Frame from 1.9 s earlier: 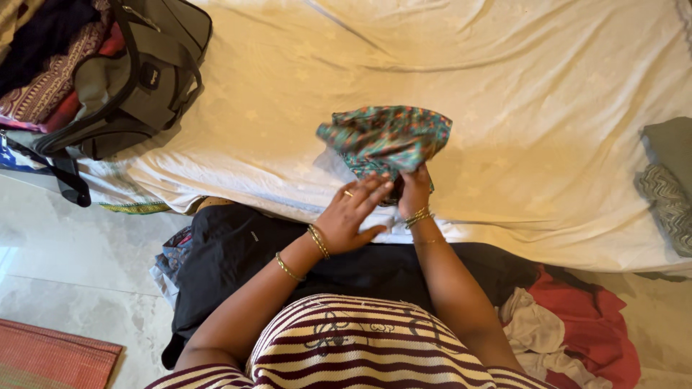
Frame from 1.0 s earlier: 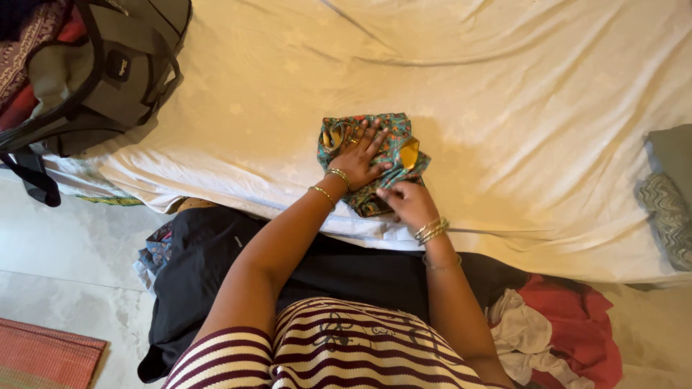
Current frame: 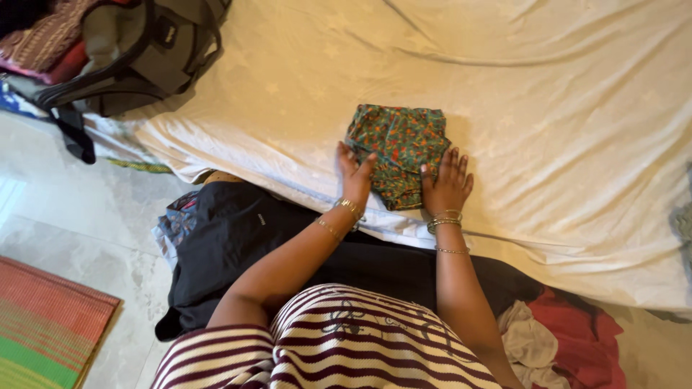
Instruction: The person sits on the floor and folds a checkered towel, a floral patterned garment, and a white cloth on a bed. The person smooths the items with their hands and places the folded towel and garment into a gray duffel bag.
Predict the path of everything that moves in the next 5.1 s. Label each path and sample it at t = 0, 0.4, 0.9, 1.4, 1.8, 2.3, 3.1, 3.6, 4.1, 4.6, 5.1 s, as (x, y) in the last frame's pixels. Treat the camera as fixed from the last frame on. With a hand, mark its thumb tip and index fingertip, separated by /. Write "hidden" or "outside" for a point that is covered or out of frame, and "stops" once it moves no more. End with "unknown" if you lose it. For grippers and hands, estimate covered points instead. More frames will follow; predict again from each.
green floral patterned garment: (398, 153) (402, 152) (304, 88) outside outside hidden hidden hidden hidden hidden hidden
white cloth with red trim: (530, 346) (530, 346) (530, 346) (530, 346) (530, 346) (530, 346) (530, 346) (530, 346) (559, 347) (511, 146) (404, 144)
left hand: (374, 155)/(339, 141) (389, 146)/(390, 143) (262, 97)/(281, 94) outside outside (214, 169)/(206, 153) (299, 195)/(308, 181) (287, 198)/(301, 191) (282, 194)/(292, 191) (337, 205)/(332, 183) (309, 181)/(326, 172)
right hand: (423, 166)/(450, 149) (427, 171)/(445, 152) (454, 172)/(472, 157) (444, 172)/(458, 159) (444, 173)/(456, 159) (441, 172)/(449, 159) (496, 380)/(499, 381) (508, 333)/(522, 334) (574, 354)/(569, 347) (420, 239)/(425, 198) (379, 228)/(371, 213)

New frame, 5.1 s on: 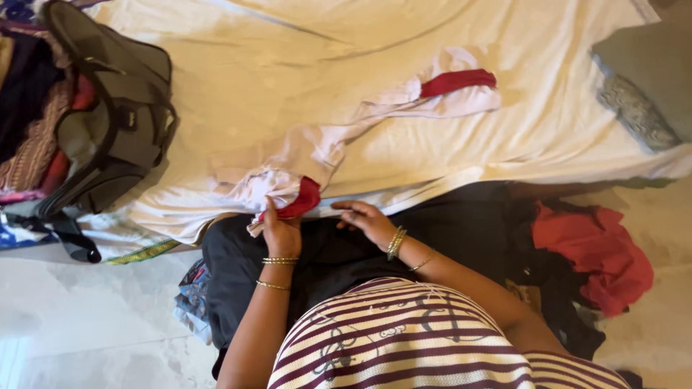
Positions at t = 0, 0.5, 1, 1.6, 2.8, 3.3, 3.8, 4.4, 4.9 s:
white cloth with red trim: (335, 138) (328, 199) (265, 215) (347, 213) (328, 162) (298, 160) (288, 168) (319, 178) (307, 182)
left hand: (265, 199)/(279, 187) (171, 265)/(187, 235) (49, 306)/(66, 278) (86, 263)/(102, 251) (290, 160)/(264, 149) (396, 210)/(403, 200) (379, 193)/(377, 182) (320, 203)/(342, 193) (297, 208)/(323, 177)
right hand: (344, 215)/(334, 207) (381, 173)/(370, 162) (453, 152)/(448, 145) (535, 83)/(588, 72) (419, 209)/(417, 165) (407, 184)/(399, 175) (390, 225)/(381, 231) (430, 165)/(426, 163) (382, 176)/(385, 167)

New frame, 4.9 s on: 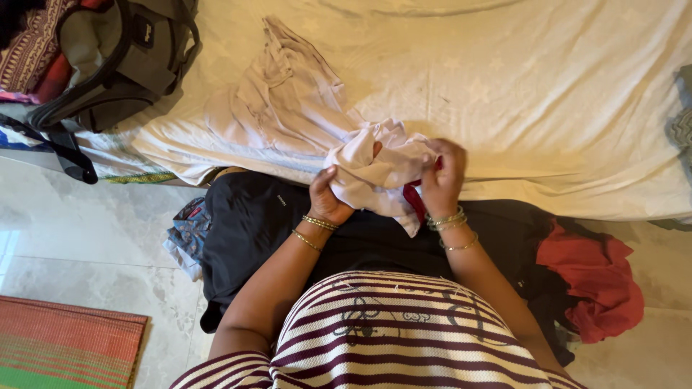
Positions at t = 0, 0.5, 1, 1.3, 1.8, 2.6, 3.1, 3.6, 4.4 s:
white cloth with red trim: (337, 140) (328, 137) (327, 137) (330, 140) (344, 136) (333, 136) (344, 140) (368, 168) (387, 200)
left hand: (332, 170)/(363, 141) (380, 197)/(387, 186) (363, 173)/(361, 161) (367, 170)/(356, 160) (348, 133)/(340, 126) (368, 141)/(363, 123) (255, 111)/(242, 108) (356, 139)/(382, 135) (424, 232)/(450, 207)
right hand: (425, 154)/(432, 144) (386, 179)/(381, 175) (411, 168)/(411, 155) (436, 160)/(447, 156) (482, 149)/(493, 150) (411, 163)/(422, 158) (445, 157)/(453, 157) (394, 187)/(391, 174) (391, 192)/(374, 191)

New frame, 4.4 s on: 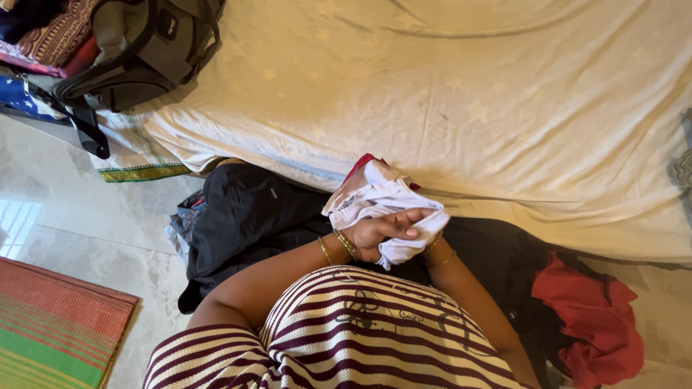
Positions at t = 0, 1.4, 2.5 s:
white cloth with red trim: (384, 203) (399, 194) (361, 161)
left hand: (415, 234)/(443, 214) (392, 183)/(392, 151) (282, 108)/(283, 92)
right hand: (388, 197)/(373, 195) (412, 181)/(415, 167) (461, 163)/(472, 143)

